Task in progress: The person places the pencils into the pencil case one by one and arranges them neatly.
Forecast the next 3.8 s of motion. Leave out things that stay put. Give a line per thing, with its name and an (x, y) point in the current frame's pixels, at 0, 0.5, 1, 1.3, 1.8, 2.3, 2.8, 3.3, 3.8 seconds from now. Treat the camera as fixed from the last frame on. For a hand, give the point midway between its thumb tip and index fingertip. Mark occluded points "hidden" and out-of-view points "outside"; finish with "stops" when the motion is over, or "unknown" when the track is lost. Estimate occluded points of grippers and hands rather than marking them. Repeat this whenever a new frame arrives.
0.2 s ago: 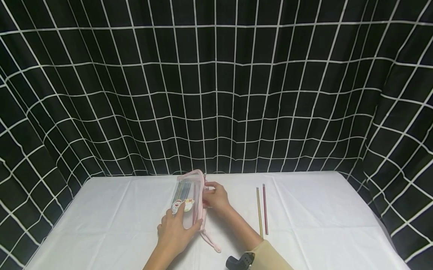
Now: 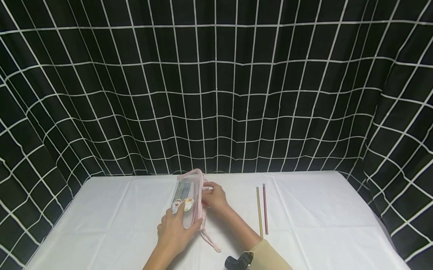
right hand: (212, 186) (209, 186) (209, 187) (211, 188) (215, 188) (222, 189) (228, 187) (234, 186) (242, 183)

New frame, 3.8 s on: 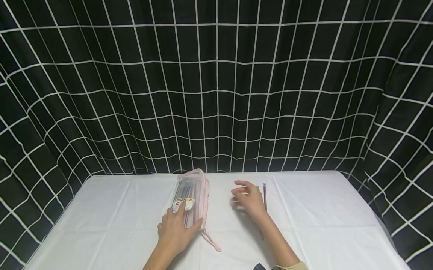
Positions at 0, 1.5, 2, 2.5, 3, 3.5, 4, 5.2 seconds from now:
yellow pencil: (260, 212) (260, 212) (258, 213) (256, 213) (255, 213) (254, 213) (254, 212) (251, 209)
right hand: (243, 183) (263, 184) (260, 186) (257, 190) (255, 194) (254, 195) (256, 194) (255, 190)

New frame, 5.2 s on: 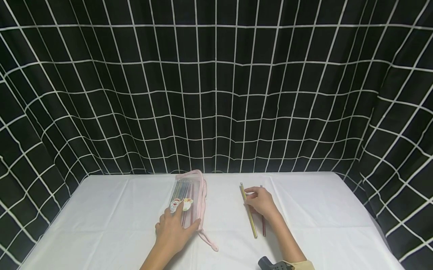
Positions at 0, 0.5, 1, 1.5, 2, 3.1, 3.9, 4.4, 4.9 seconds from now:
yellow pencil: (248, 209) (245, 209) (242, 209) (238, 208) (231, 207) (215, 203) (209, 199) (204, 198) (200, 200)
right hand: (252, 191) (251, 191) (248, 190) (244, 189) (238, 188) (226, 184) (220, 181) (216, 180) (213, 184)

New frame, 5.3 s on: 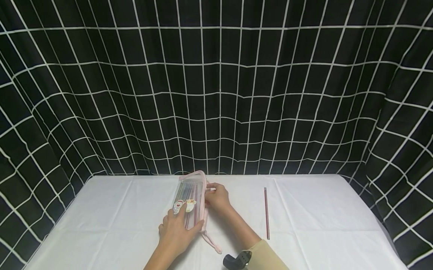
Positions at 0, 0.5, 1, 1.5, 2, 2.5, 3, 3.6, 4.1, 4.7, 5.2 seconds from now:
right hand: (217, 187) (217, 187) (219, 188) (226, 187) (234, 186) (244, 183) (255, 182) (264, 181) (271, 183) (271, 190) (269, 194)

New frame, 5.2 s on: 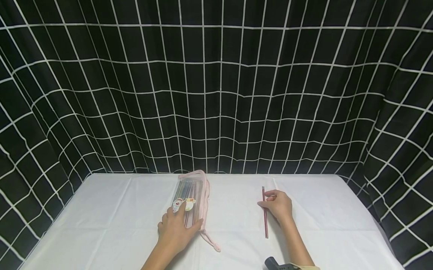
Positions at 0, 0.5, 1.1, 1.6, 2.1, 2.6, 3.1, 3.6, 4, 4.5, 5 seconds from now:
red pencil: (265, 211) (265, 211) (264, 210) (260, 208) (255, 208) (250, 207) (242, 207) (233, 204) (226, 203) (220, 199) (214, 196)
right hand: (268, 193) (269, 193) (267, 191) (264, 189) (259, 188) (255, 188) (248, 187) (240, 185) (235, 183) (229, 181) (224, 178)

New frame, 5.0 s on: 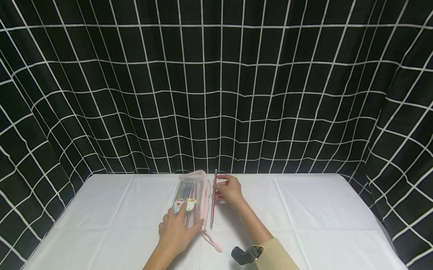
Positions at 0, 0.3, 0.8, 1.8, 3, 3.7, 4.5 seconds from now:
right hand: (225, 178) (224, 177) (221, 179) (216, 182) (223, 184) (234, 184) (255, 186)

